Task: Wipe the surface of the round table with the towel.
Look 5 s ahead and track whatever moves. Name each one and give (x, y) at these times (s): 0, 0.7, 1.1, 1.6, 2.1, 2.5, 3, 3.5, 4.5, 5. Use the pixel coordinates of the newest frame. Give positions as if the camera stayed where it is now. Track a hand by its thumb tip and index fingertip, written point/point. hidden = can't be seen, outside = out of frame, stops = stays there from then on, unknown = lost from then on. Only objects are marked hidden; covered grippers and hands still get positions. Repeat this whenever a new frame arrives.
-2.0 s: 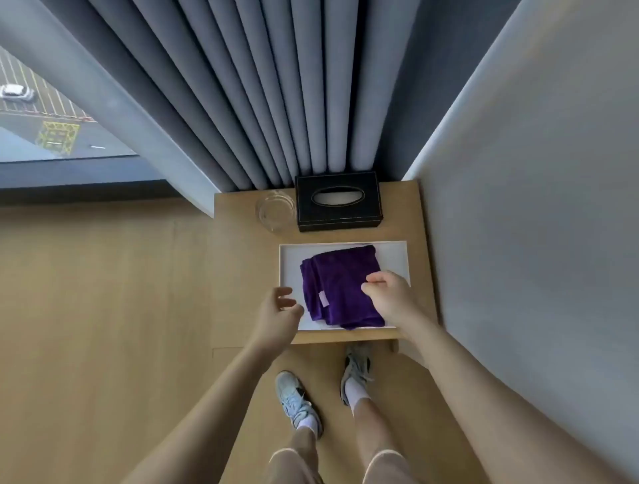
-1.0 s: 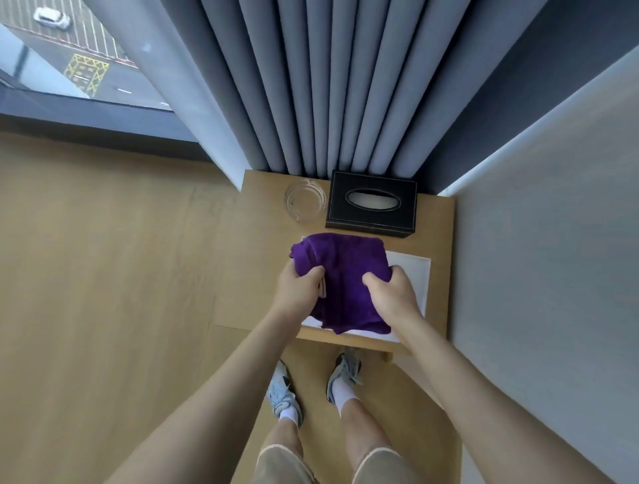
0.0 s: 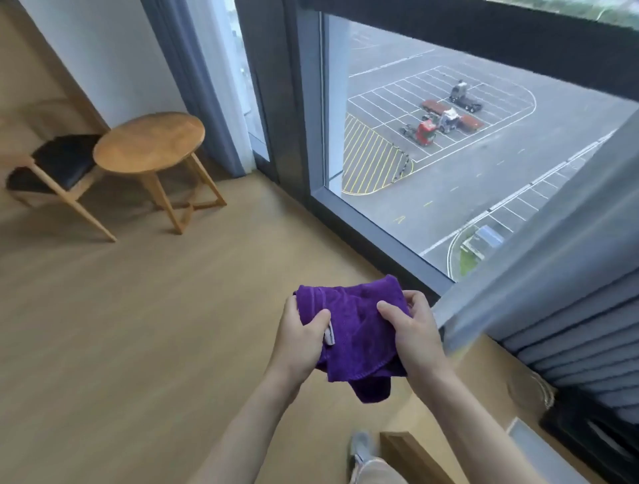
purple towel: (357, 332) (224, 199) (161, 152) (177, 110) (163, 88) (138, 79) (135, 89) (152, 115) (162, 139) (176, 135)
left hand: (321, 319)/(321, 317) (206, 179)/(209, 186) (159, 148)/(160, 154) (166, 116)/(172, 116) (150, 99)/(150, 95) (127, 97)/(125, 94) (116, 104)/(112, 103) (135, 121)/(130, 118) (155, 133)/(162, 125) (159, 135)/(167, 128)
right hand: (378, 303)/(385, 300) (233, 203)/(233, 198) (159, 154)/(163, 151) (186, 111)/(186, 104) (173, 77)/(170, 79) (147, 62)/(142, 61) (146, 72)/(145, 72) (161, 107)/(160, 109) (165, 135)/(171, 129) (182, 131)/(187, 122)

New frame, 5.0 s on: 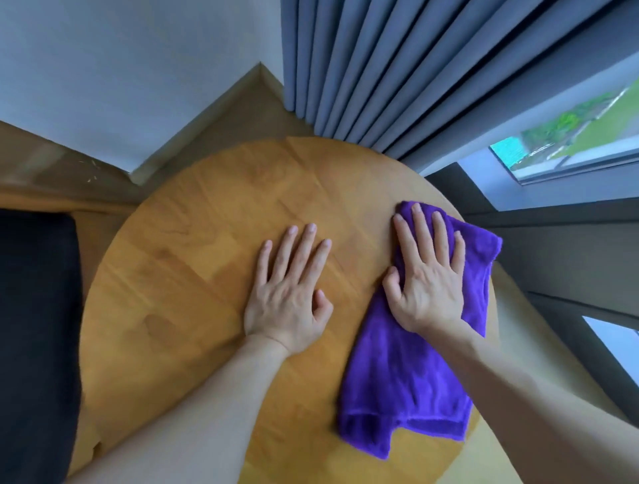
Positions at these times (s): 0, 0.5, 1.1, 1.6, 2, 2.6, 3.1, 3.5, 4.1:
purple towel: (411, 339) (400, 357) (376, 324) (394, 314) (384, 359) (370, 345) (367, 298) (401, 351) (395, 331)
right hand: (390, 267)/(401, 214) (357, 293)/(361, 237) (352, 248)/(369, 200) (393, 232)/(429, 190) (363, 295)/(370, 238) (348, 280)/(339, 223) (356, 215)/(376, 161) (382, 287)/(380, 231) (364, 290)/(339, 242)

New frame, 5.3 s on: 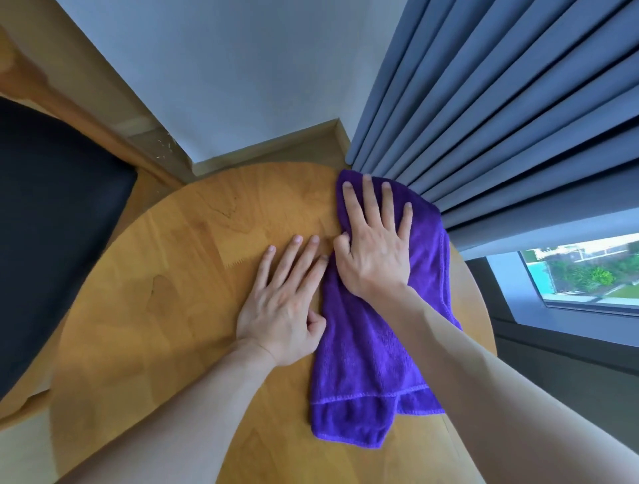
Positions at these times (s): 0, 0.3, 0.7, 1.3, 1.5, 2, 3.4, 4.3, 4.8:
purple towel: (379, 317) (388, 356) (373, 317) (379, 309) (383, 339) (375, 306) (338, 299) (324, 318) (304, 281)
left hand: (309, 311)/(319, 257) (297, 304)/(296, 246) (297, 303)/(295, 245) (299, 300)/(296, 246) (299, 301)/(296, 251) (301, 300)/(296, 250) (229, 286)/(229, 239) (221, 286)/(222, 240) (222, 287)/(222, 241)
right hand: (345, 235)/(349, 186) (341, 304)/(326, 251) (328, 234)/(326, 190) (334, 217)/(338, 177) (325, 277)/(313, 235) (321, 226)/(320, 184) (271, 217)/(285, 173) (251, 267)/(256, 217) (252, 210)/(265, 164)

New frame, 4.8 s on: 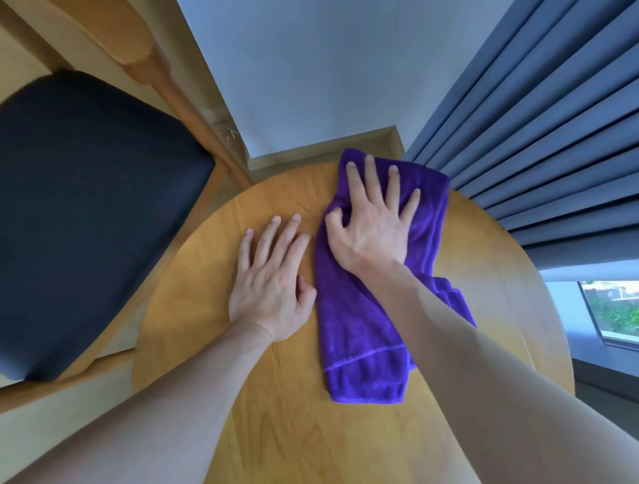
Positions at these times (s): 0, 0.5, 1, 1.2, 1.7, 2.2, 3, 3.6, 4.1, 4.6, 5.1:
purple towel: (379, 284) (396, 306) (363, 286) (364, 287) (385, 307) (373, 318) (364, 285) (385, 292) (390, 284) (359, 285) (354, 294)
left hand: (300, 280)/(302, 235) (299, 280)/(302, 236) (300, 279)/(301, 236) (301, 281)/(302, 239) (300, 278)/(300, 232) (301, 279)/(300, 231) (300, 280)/(300, 232) (292, 271)/(281, 226) (287, 265)/(269, 225) (285, 269)/(270, 229) (288, 271)/(270, 232)
right hand: (337, 208)/(353, 165) (375, 245)/(370, 194) (342, 227)/(339, 178) (343, 229)/(340, 179) (372, 249)/(355, 203) (356, 270)/(322, 219) (350, 229)/(345, 174) (376, 243)/(350, 191) (374, 244)/(323, 214) (338, 247)/(292, 223) (317, 252)/(288, 210)

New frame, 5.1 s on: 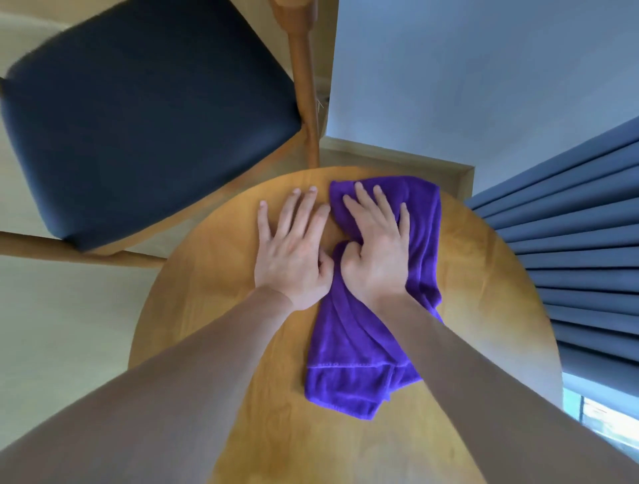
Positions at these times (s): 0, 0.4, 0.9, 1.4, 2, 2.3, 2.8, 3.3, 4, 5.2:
purple towel: (371, 301) (379, 296) (370, 300) (348, 335) (334, 314) (346, 274) (360, 272) (326, 292) (338, 308) (305, 282)
left hand: (322, 252)/(321, 210) (267, 276)/(274, 225) (270, 272)/(278, 222) (266, 273)/(273, 227) (267, 273)/(274, 226) (266, 275)/(274, 225) (269, 273)/(278, 223) (262, 276)/(277, 227) (219, 296)/(246, 247) (213, 291)/(227, 238)
right hand: (356, 248)/(348, 198) (366, 232)/(374, 183) (365, 247)/(340, 202) (332, 283)/(305, 236) (318, 262)/(294, 215) (330, 210)/(329, 163) (348, 218)/(327, 170) (317, 246)/(302, 206) (344, 256)/(347, 203) (311, 224)/(293, 188)

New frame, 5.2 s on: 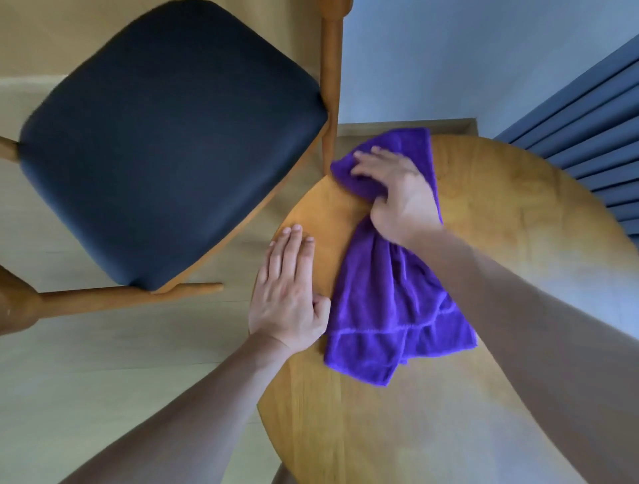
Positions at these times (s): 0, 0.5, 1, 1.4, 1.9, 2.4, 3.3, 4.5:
purple towel: (394, 261) (378, 296) (366, 300) (355, 289) (373, 281) (365, 303) (379, 319) (382, 311)
left hand: (312, 294)/(304, 241) (313, 292)/(306, 244) (316, 296)/(307, 242) (312, 300)/(304, 243) (314, 294)/(304, 243) (314, 307)/(304, 243) (318, 342)/(287, 294) (313, 345)/(286, 292)
right hand: (387, 205)/(356, 176) (368, 251)/(331, 204) (358, 257)/(326, 207) (336, 244)/(343, 187) (374, 229)/(394, 180) (347, 259)/(314, 218) (357, 282)/(300, 263) (357, 271)/(302, 258)

